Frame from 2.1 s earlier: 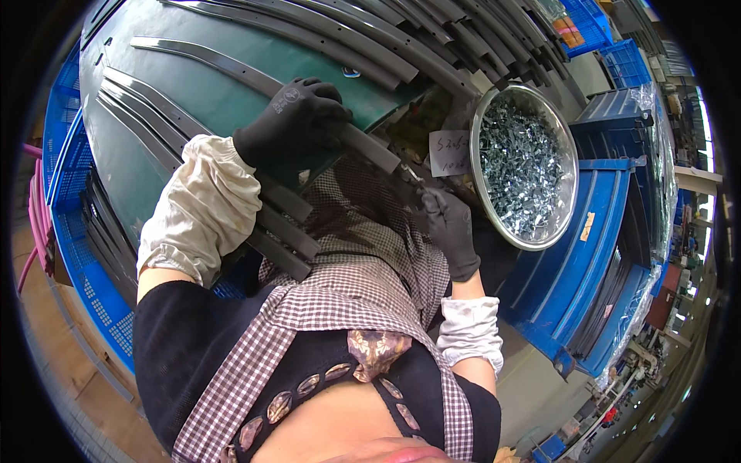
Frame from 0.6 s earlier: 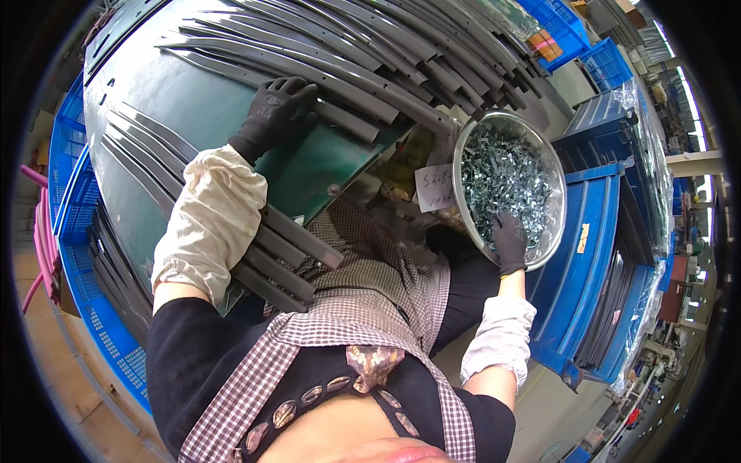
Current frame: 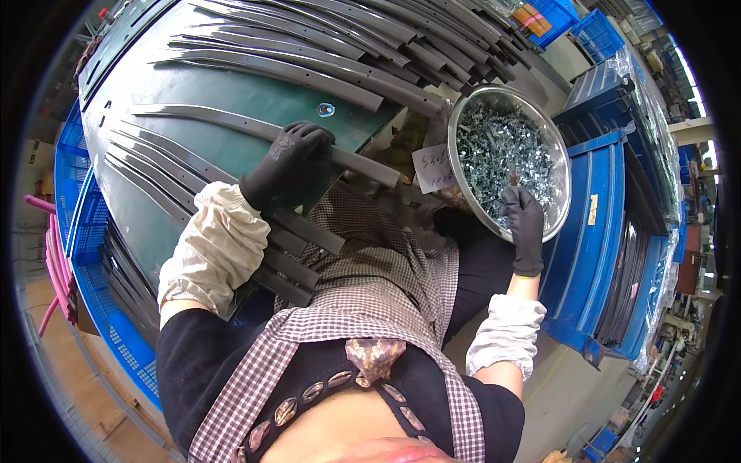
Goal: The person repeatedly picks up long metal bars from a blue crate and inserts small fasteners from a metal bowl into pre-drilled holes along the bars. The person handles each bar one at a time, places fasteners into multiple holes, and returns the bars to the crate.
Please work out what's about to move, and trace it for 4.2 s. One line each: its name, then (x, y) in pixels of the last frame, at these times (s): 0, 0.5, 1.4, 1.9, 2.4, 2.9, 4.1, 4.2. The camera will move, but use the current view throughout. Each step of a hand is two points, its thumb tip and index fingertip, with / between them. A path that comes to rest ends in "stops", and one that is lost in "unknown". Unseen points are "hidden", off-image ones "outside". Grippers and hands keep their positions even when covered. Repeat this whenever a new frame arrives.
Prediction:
long dark metal bar: (269, 131) (267, 140) (274, 139) (271, 139) (270, 138) (266, 137) (194, 197) (193, 196)
small metal insertion tool: (514, 185) (382, 249) (406, 199) (395, 200) (415, 197) (405, 202) hidden hidden
left hand: (326, 162)/(322, 149) (363, 248)/(371, 231) (345, 183)/(355, 158) (343, 185)/(356, 163) (341, 185)/(355, 159) (341, 182)/(357, 159) (220, 152)/(214, 162) (222, 149)/(215, 157)
right hand: (504, 190)/(499, 191) (378, 252)/(376, 235) (398, 211)/(406, 186) (394, 206)/(398, 182) (412, 202)/(414, 205) (411, 215)/(412, 216) (498, 175)/(513, 165) (498, 175)/(512, 166)

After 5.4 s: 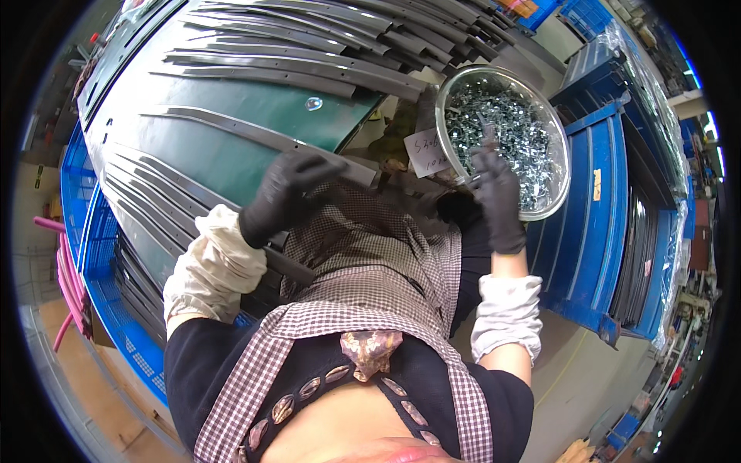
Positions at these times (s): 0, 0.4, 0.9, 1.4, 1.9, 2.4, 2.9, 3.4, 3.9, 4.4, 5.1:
long dark metal bar: (262, 134) (262, 135) (262, 135) (262, 132) (261, 128) (254, 129) (246, 129) (227, 141) (199, 176) stops
long dark metal bar: (257, 75) (257, 75) (257, 75) (257, 75) (257, 75) (257, 75) (257, 75) (257, 75) (257, 75) (257, 75) (257, 104)
small metal insertion tool: (490, 141) (381, 201) (385, 215) (391, 186) (384, 177) (398, 196) (388, 189) (481, 173) (498, 165) (511, 158) (493, 163)
left hand: (339, 200)/(346, 168) (358, 246)/(363, 234) (351, 239)/(366, 226) (326, 179)/(338, 149) (327, 179)/(338, 151) (329, 174)/(338, 149) (329, 174)/(340, 150) (305, 173)/(311, 155) (291, 119)/(289, 90) (307, 114)/(307, 86) (317, 132)/(318, 113)
right hand: (485, 156)/(470, 156) (373, 239)/(368, 214) (377, 247)/(381, 210) (387, 202)/(394, 175) (373, 187)/(376, 173) (407, 205)/(407, 205) (392, 198)/(401, 196) (477, 178)/(480, 179) (499, 168)/(511, 158) (507, 159)/(509, 160) (483, 168)/(478, 164)

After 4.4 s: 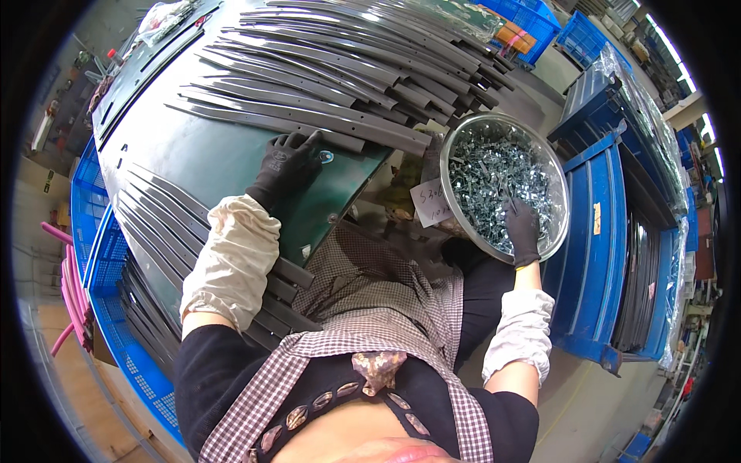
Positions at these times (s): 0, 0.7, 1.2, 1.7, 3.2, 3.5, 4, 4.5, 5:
long dark metal bar: (266, 123) (269, 152) (280, 187) (280, 187) (280, 184) (279, 185) (273, 185) (270, 188) (234, 214)
small metal insertion tool: (511, 201) (493, 209) (442, 239) (389, 258) (400, 222) (415, 239) (410, 241) (411, 244) (468, 221)
left hand: (317, 164)/(317, 136) (326, 183)/(328, 164) (353, 253)/(358, 225) (359, 274)/(383, 264) (345, 229)/(361, 203) (344, 226)/(358, 202) (352, 224)/(357, 203) (339, 219)/(345, 207) (311, 194)/(316, 173)
right hand: (507, 202)/(509, 203) (483, 216)/(479, 211) (425, 258)/(417, 258) (377, 291)/(374, 269) (394, 235)/(394, 233) (422, 248)/(423, 244) (414, 249)/(418, 248) (427, 247)/(434, 245) (493, 222)/(504, 205)

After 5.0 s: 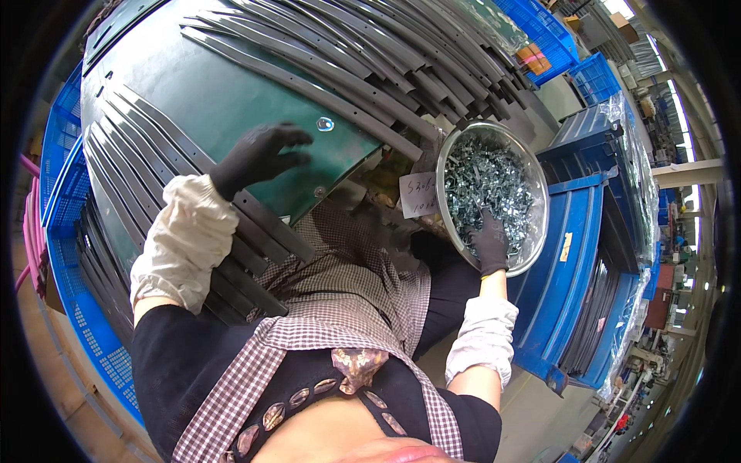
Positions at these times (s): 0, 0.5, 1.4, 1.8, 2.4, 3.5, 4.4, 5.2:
long dark metal bar: (306, 88) (294, 117) (281, 136) (281, 136) (288, 144) (281, 139) (277, 141) (273, 139)
small metal insertion tool: (453, 223) (497, 214) (389, 239) (379, 236) (409, 220) (402, 226) (420, 227) (412, 216)
left hand: (301, 161)/(312, 140) (328, 146)/(334, 131) (350, 263)/(369, 251) (341, 259)/(361, 254) (349, 201)/(365, 179) (349, 199)/(365, 175) (348, 190)/(365, 177) (358, 189)/(359, 178)
right hand: (471, 228)/(486, 214) (486, 216)/(485, 219) (369, 264)/(365, 253) (366, 275)/(375, 231) (395, 230)/(405, 210) (409, 237)/(408, 238) (420, 237)/(421, 237) (415, 222)/(419, 217)

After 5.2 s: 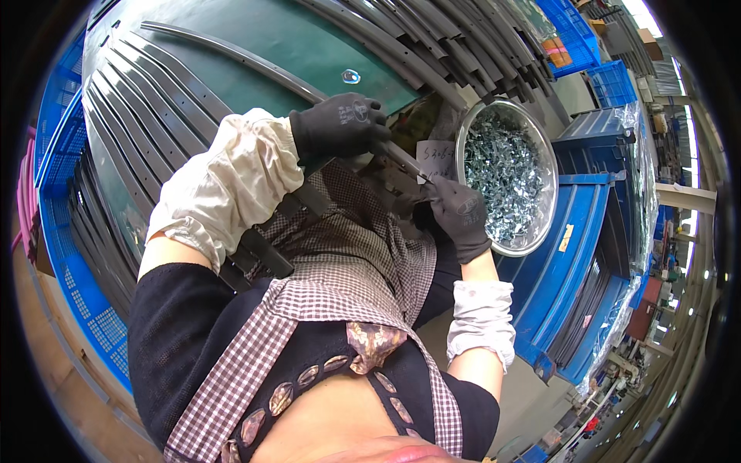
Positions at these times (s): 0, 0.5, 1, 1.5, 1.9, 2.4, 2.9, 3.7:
long dark metal bar: (294, 84) (290, 88) (204, 110) hidden hidden hidden hidden hidden
long dark metal bar: (357, 27) (357, 27) (357, 27) (357, 27) (342, 38) (333, 51) (332, 63) (336, 73)
small metal insertion tool: (428, 182) (455, 201) (488, 209) (517, 184) (502, 189) (533, 188) (457, 186) (417, 202)
left hand: (376, 147)/(378, 136) (371, 150)/(377, 138) (244, 99)/(239, 101) (347, 68)/(356, 39) (370, 85)/(386, 69) (368, 98)/(382, 86) (365, 137)/(380, 125) (390, 207)/(411, 197)
right hand: (431, 187)/(435, 183) (461, 212)/(459, 213) (487, 216)/(482, 218) (491, 187)/(514, 176) (498, 193)/(500, 190) (520, 186)/(518, 181) (434, 183)/(435, 168) (388, 233)/(392, 206)

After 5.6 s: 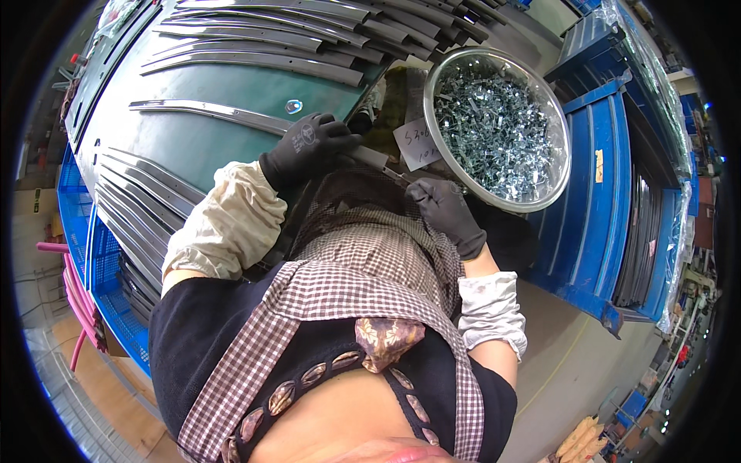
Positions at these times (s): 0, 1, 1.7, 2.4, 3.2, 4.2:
long dark metal bar: (264, 123) (264, 118) (190, 169) stops
long dark metal bar: (255, 59) (255, 59) (255, 59) (257, 87) (255, 84) (261, 83)
small metal insertion tool: (398, 178) (396, 169) hidden hidden hidden (386, 154)
left hand: (345, 162)/(359, 140) (345, 160)/(359, 139) (281, 149)/(280, 139) (326, 130)/(324, 106) (350, 138)/(361, 115) (372, 167)/(365, 182)
right hand: (410, 188)/(413, 193) (402, 180)/(412, 181) (478, 165)/(487, 153) (488, 160)/(488, 153) (503, 149)/(508, 153) (376, 193)/(381, 155)

